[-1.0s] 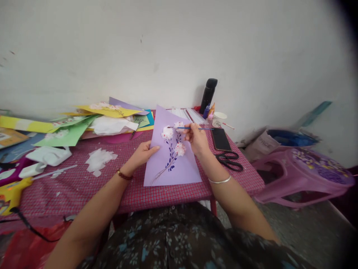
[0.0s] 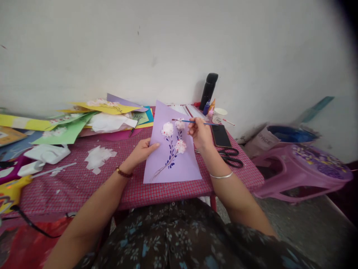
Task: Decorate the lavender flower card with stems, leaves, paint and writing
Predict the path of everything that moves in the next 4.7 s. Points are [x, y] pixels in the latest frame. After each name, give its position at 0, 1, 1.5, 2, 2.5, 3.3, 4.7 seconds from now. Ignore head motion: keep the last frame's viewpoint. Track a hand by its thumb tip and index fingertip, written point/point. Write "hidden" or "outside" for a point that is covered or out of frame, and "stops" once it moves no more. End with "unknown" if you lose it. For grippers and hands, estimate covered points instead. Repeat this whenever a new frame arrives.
lavender flower card: [171, 146] [171, 145] [171, 146] [171, 146] [171, 146] [170, 144] [134, 116]
blue paintbrush: [194, 122] [193, 124] [193, 127] [190, 131] [190, 130] [194, 133] [198, 127]
left hand: [161, 145]/[161, 145] [162, 145]/[161, 145] [162, 146]/[161, 145] [162, 146]/[160, 147] [162, 146]/[160, 147] [161, 144]/[160, 144] [122, 127]/[123, 124]
right hand: [193, 115]/[189, 121] [190, 117]/[188, 123] [192, 114]/[187, 127] [185, 118]/[183, 131] [186, 118]/[184, 130] [183, 122]/[183, 134] [195, 127]/[193, 128]

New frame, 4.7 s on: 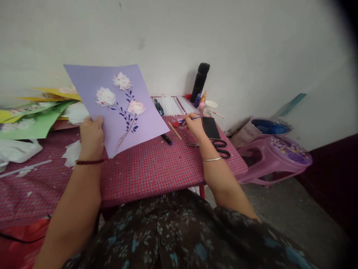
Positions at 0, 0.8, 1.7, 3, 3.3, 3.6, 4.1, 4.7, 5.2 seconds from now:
lavender flower card: [119, 106] [142, 119] [158, 139] stops
blue paintbrush: [189, 120] [194, 114] [186, 116] [184, 117] [185, 116] [186, 115] [186, 115] [180, 120] [180, 119]
left hand: [105, 119]/[106, 115] [122, 121]/[122, 118] [143, 131]/[142, 129] stops
right hand: [186, 119]/[184, 120] [189, 111]/[187, 112] [184, 108]/[182, 114] [181, 108]/[179, 116] [182, 107]/[181, 115] [183, 107]/[180, 114] [184, 104]/[181, 114] [176, 109]/[174, 119] [176, 108]/[174, 118]

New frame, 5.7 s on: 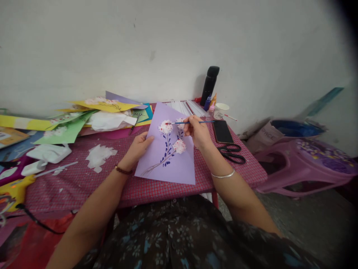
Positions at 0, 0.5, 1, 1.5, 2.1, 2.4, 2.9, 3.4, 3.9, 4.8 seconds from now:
lavender flower card: [168, 146] [168, 145] [168, 146] [169, 147] [168, 147] [168, 148] [169, 148] [168, 145] [167, 139] [168, 134]
blue paintbrush: [190, 123] [188, 124] [188, 125] [187, 126] [187, 126] [186, 128] [185, 129] [193, 122] [202, 117] [205, 118]
left hand: [157, 138]/[155, 137] [157, 137]/[155, 137] [157, 138]/[156, 137] [157, 139]/[156, 138] [158, 139]/[157, 138] [158, 139]/[157, 139] [158, 139]/[157, 139] [158, 138]/[156, 136] [154, 134]/[152, 132] [150, 132]/[149, 128]
right hand: [186, 113]/[184, 123] [185, 113]/[184, 124] [184, 115]/[183, 125] [181, 117]/[181, 126] [180, 118]/[180, 127] [177, 122]/[178, 130] [175, 125]/[176, 132] [187, 112]/[185, 123] [199, 107]/[196, 116] [205, 108]/[198, 111]

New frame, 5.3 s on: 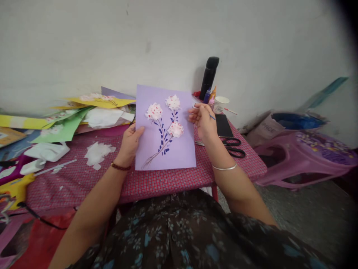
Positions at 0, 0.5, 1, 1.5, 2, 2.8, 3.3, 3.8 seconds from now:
blue paintbrush: [204, 112] [204, 111] [200, 111] [198, 112] [203, 112] [202, 114] [200, 114] [197, 115]
left hand: [147, 127]/[146, 123] [146, 126]/[145, 122] [150, 129]/[149, 126] [149, 128]/[148, 125] [149, 128]/[148, 124] [151, 130]/[151, 127] [153, 131]/[153, 128] [153, 134]/[154, 132]
right hand: [202, 102]/[196, 107] [203, 102]/[199, 106] [197, 102]/[192, 109] [193, 104]/[190, 110] [202, 101]/[198, 106] [196, 104]/[193, 109] [194, 103]/[190, 111] [189, 107]/[186, 114]

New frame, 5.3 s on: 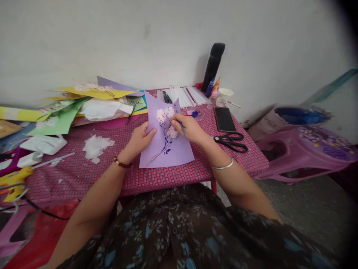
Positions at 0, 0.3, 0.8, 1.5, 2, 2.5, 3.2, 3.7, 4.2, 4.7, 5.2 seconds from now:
blue paintbrush: [179, 123] [181, 123] [182, 122] [180, 123] [180, 127] [180, 126] [179, 126] [179, 127] [179, 128] [177, 131] [176, 131]
right hand: [172, 122]/[172, 126] [173, 121]/[173, 125] [173, 120]/[174, 124] [173, 122]/[173, 126] [172, 123]/[172, 127] [171, 125]/[171, 128] [171, 125]/[171, 128] [172, 126]/[170, 128] [171, 126]/[169, 129] [170, 129]/[167, 131] [169, 130]/[166, 132]

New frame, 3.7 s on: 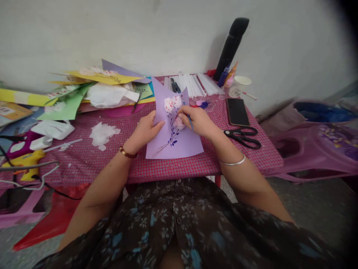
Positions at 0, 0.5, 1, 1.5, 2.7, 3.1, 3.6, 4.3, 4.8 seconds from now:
lavender flower card: [172, 124] [172, 124] [171, 124] [171, 123] [171, 123] [171, 124] [171, 123] [172, 119] [171, 106]
blue paintbrush: [187, 117] [187, 119] [185, 122] [184, 122] [183, 123] [182, 124] [182, 124] [192, 115] [225, 93]
left hand: [163, 123]/[159, 121] [163, 123]/[160, 121] [163, 123]/[160, 120] [163, 123]/[160, 118] [164, 123]/[162, 117] [163, 123]/[161, 117] [164, 123]/[161, 119] [161, 117]/[160, 111] [154, 110]/[150, 103]
right hand: [180, 116]/[178, 119] [179, 117]/[177, 120] [178, 119]/[175, 121] [176, 120]/[173, 123] [176, 122]/[173, 123] [175, 123]/[172, 124] [175, 123]/[172, 125] [182, 112]/[178, 115] [216, 81]/[210, 88]

